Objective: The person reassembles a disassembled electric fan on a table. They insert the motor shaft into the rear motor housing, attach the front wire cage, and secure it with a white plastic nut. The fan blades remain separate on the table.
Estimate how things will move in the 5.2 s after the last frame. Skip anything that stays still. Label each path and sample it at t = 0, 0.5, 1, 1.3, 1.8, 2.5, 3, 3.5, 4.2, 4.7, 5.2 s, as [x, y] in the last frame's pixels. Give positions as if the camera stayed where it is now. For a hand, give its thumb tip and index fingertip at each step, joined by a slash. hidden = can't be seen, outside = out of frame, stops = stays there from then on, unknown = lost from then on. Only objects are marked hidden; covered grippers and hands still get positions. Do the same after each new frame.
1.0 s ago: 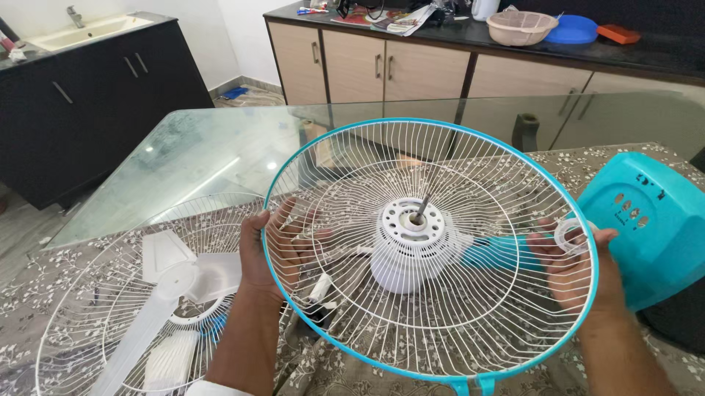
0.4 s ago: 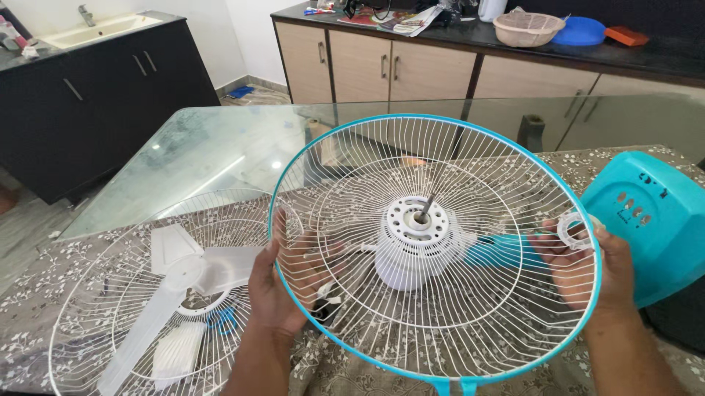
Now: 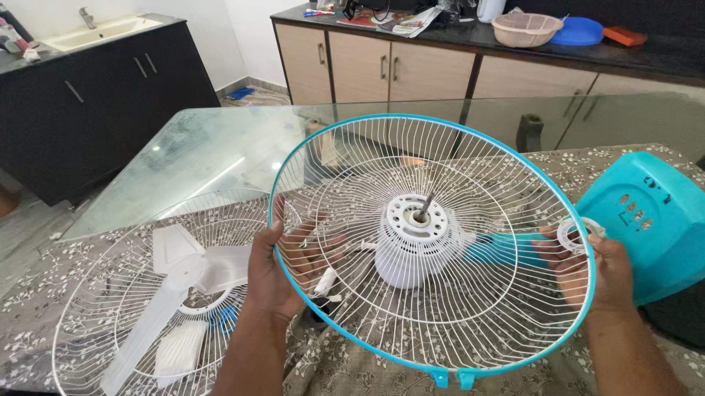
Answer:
white plastic ring nut: [579, 234] [580, 232] [602, 225] [619, 211] [552, 186] [425, 199] [423, 210] [418, 208] [424, 211] stops
left hand: [278, 222]/[290, 201] [282, 223]/[321, 222] [282, 224]/[312, 216] [268, 202]/[235, 177] [389, 272]/[392, 207] [392, 279]/[402, 235] [389, 274]/[409, 236] [389, 271]/[404, 238] [394, 271]/[405, 242] [398, 268]/[401, 246] [397, 276]/[400, 255]
right hand: [594, 238]/[560, 230] [590, 234]/[557, 228] [592, 225]/[580, 223] [627, 201]/[608, 204] [549, 193]/[547, 195] [417, 221]/[421, 168] [429, 224]/[420, 197] [422, 225]/[430, 208] [437, 227]/[446, 214] [431, 230]/[436, 202] [427, 237]/[429, 196]

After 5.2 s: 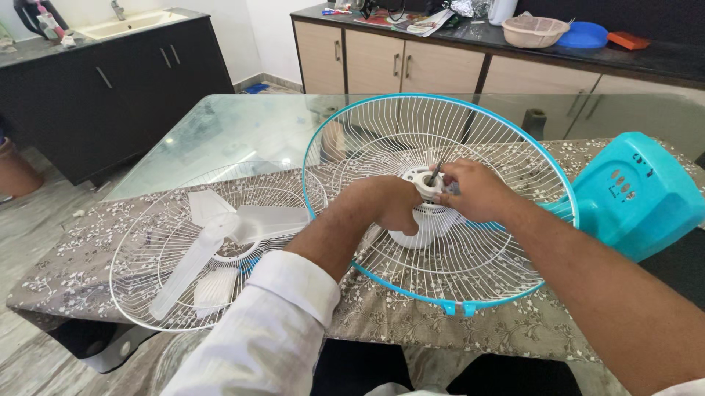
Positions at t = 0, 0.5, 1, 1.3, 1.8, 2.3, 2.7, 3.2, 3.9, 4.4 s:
left hand: [406, 231]/[408, 217] [407, 233]/[411, 215] [409, 237]/[412, 221] [407, 237]/[414, 214] [410, 236]/[419, 213] [409, 234]/[418, 217] [412, 246]/[409, 224] [419, 250]/[409, 222] stops
right hand: [433, 202]/[436, 168] [431, 202]/[452, 187] [425, 207]/[450, 185] [433, 212]/[445, 183] [438, 207]/[429, 166] [422, 202]/[452, 188] [422, 199]/[455, 203] [440, 204]/[447, 181] [441, 198]/[432, 172] [431, 192]/[446, 173]

